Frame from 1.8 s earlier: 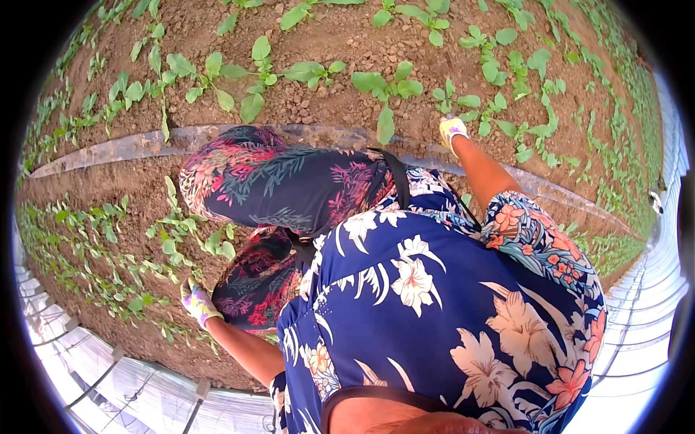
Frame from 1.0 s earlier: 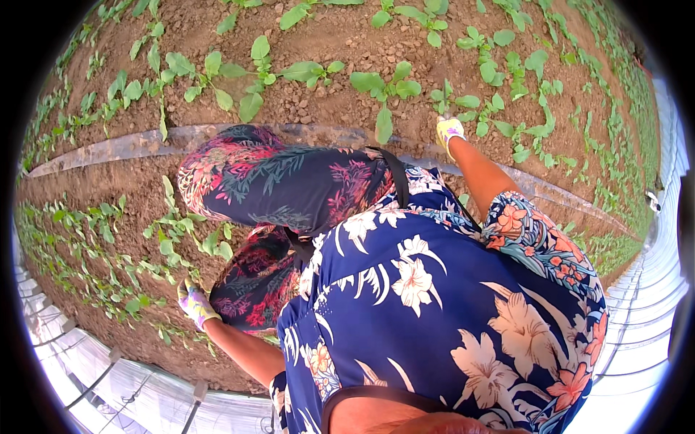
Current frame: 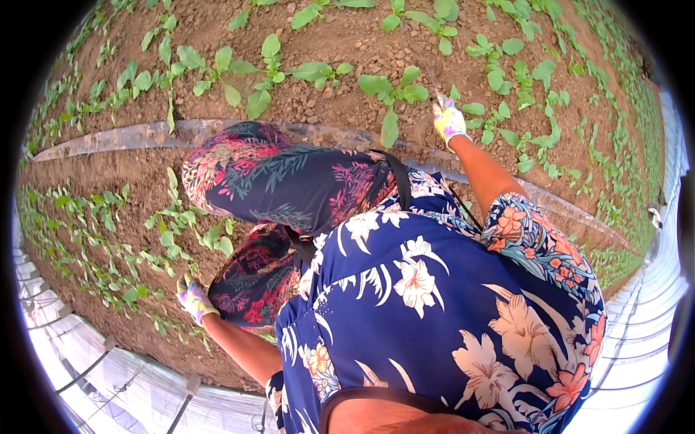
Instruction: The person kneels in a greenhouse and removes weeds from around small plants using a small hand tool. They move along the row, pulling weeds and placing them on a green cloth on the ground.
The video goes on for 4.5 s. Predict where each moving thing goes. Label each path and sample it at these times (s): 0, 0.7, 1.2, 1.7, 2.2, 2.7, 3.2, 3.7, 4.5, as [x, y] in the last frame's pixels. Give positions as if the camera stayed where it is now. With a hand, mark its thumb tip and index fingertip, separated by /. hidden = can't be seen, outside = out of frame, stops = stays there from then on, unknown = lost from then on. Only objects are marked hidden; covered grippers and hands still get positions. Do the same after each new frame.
small metal hand hoe with wooden handle: [432, 80] [414, 84] [407, 55] outside outside outside outside outside outside
left hand: [186, 272]/[189, 272] [184, 274]/[189, 273] [189, 292]/[187, 289] [196, 277]/[194, 276] [197, 261]/[196, 262] [192, 267]/[191, 270] [189, 263]/[189, 264] [191, 265]/[191, 267] [187, 268]/[186, 270]
right hand: [436, 108]/[446, 105] [433, 109]/[442, 108] [427, 87]/[436, 80] [433, 1]/[442, 8] outside/[438, 6] outside outside outside outside

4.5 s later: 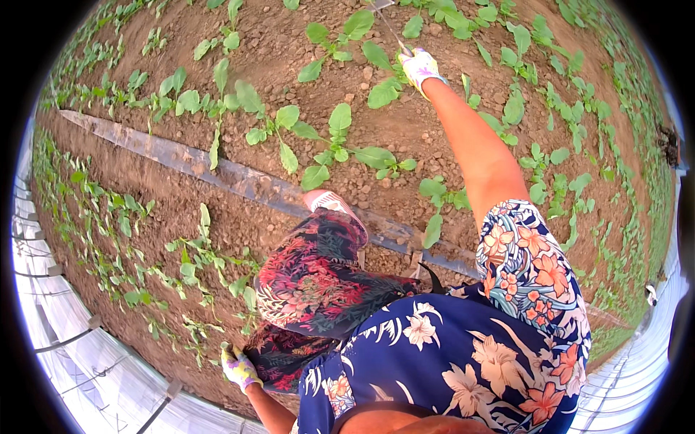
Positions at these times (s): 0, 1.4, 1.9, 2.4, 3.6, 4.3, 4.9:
small metal hand hoe with wooden handle: [391, 29] [378, 75] [386, 77] [370, 78] [399, 89] [401, 84] [362, 117]
right hand: [400, 56]/[411, 55] [396, 100]/[407, 93] [399, 102]/[409, 99] [380, 99]/[393, 95] [410, 108]/[421, 109] [425, 121]/[433, 119] [379, 145]/[392, 138]

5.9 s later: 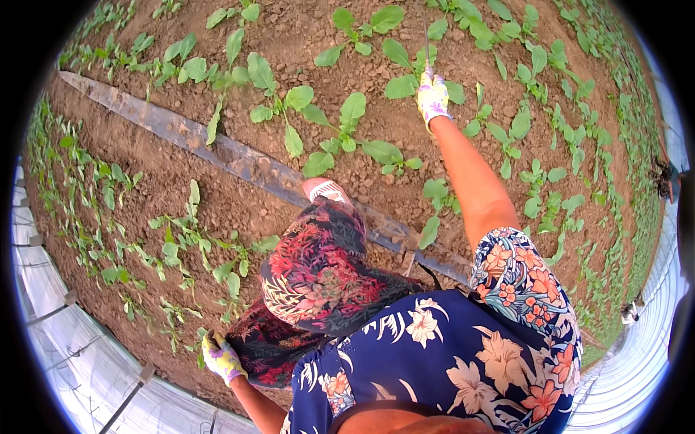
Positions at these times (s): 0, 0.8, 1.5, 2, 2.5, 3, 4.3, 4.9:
small metal hand hoe with wooden handle: [427, 46] [405, 121] [272, 10] [278, 50] [284, 45] [300, 51] [239, 68] [248, 82]
left hand: [214, 332]/[212, 332] [215, 357]/[212, 355] [206, 348]/[204, 348] [205, 343]/[201, 343] [206, 342]/[204, 342] [204, 341]/[201, 340] stops
right hand: [425, 74]/[431, 79] [417, 151]/[428, 147] [275, 34]/[289, 28] [294, 79]/[300, 64] [302, 73]/[308, 58] [317, 83]/[327, 69] [263, 86]/[262, 74] [274, 97]/[272, 85]

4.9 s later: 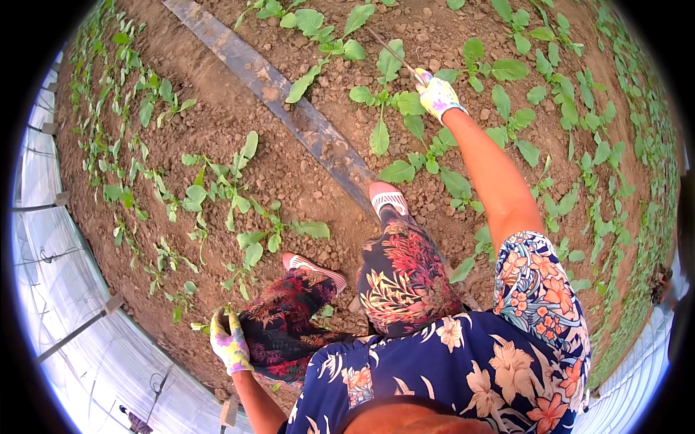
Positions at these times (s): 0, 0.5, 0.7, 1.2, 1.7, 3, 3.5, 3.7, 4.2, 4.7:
small metal hand hoe with wooden handle: [396, 56] [469, 145] [473, 143] [471, 98] [472, 90] [451, 42] [447, 49] [454, 76] [442, 69] [403, 52]
left hand: [231, 316]/[222, 311] [235, 325]/[224, 317] [234, 327]/[223, 319] [233, 331]/[221, 322] [236, 325]/[224, 317] [237, 318]/[226, 311] [236, 327]/[224, 319] stops
right hand: [419, 86]/[417, 73] [490, 189]/[492, 170] [493, 192]/[503, 175] [485, 143]/[483, 140] [478, 136]/[469, 142] [451, 52]/[459, 62] [451, 73]/[455, 79] [457, 94]/[464, 103] [444, 89]/[447, 97] [410, 66]/[416, 75]

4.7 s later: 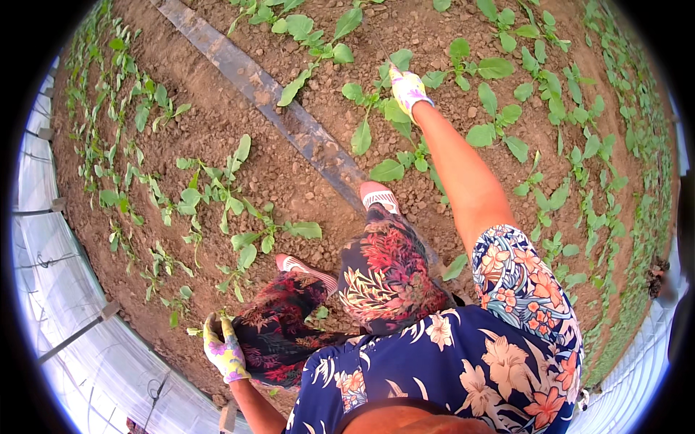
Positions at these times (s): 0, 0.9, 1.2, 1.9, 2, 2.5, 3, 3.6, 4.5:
small metal hand hoe with wooden handle: [387, 54] [302, 137] [254, 85] [282, 120] [280, 114] [278, 99] [301, 100] [316, 115] [318, 112]
left hand: [225, 321]/[213, 315] [264, 286]/[258, 273] [250, 280]/[246, 263] [252, 278]/[249, 261] [256, 278]/[249, 260] [254, 274]/[250, 257] [258, 271]/[252, 255] [260, 280]/[254, 263] [264, 281]/[259, 263]
right hand: [393, 67]/[400, 76] [332, 172]/[345, 159] [267, 105]/[281, 99] [312, 144]/[319, 130] [308, 143]/[323, 125] [293, 123]/[305, 112] [308, 116]/[321, 109] [349, 172]/[361, 159] [338, 149]/[347, 142]

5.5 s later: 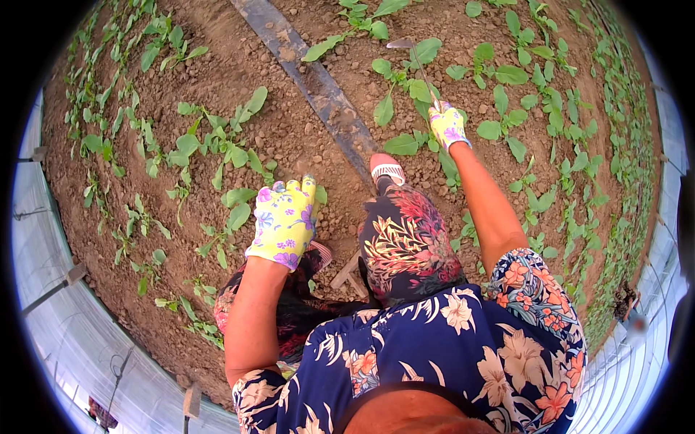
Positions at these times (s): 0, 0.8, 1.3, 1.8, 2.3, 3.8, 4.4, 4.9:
small metal hand hoe with wooden handle: [422, 72] [388, 95] [383, 94] [373, 81] [423, 64] [523, 221] [497, 105] [511, 166]
left hand: [307, 215]/[305, 182] [311, 210]/[309, 192] [304, 226]/[301, 208] [306, 213]/[300, 195] [318, 205]/[314, 183] [311, 317]/[291, 298] [305, 326]/[285, 313] [308, 336]/[286, 323]
right hand: [432, 108]/[436, 106] [412, 142]/[417, 131] [405, 144]/[413, 137] [387, 111]/[395, 110] [434, 106]/[441, 103] [522, 238]/[525, 232] [499, 136]/[498, 136] [516, 197]/[517, 189]

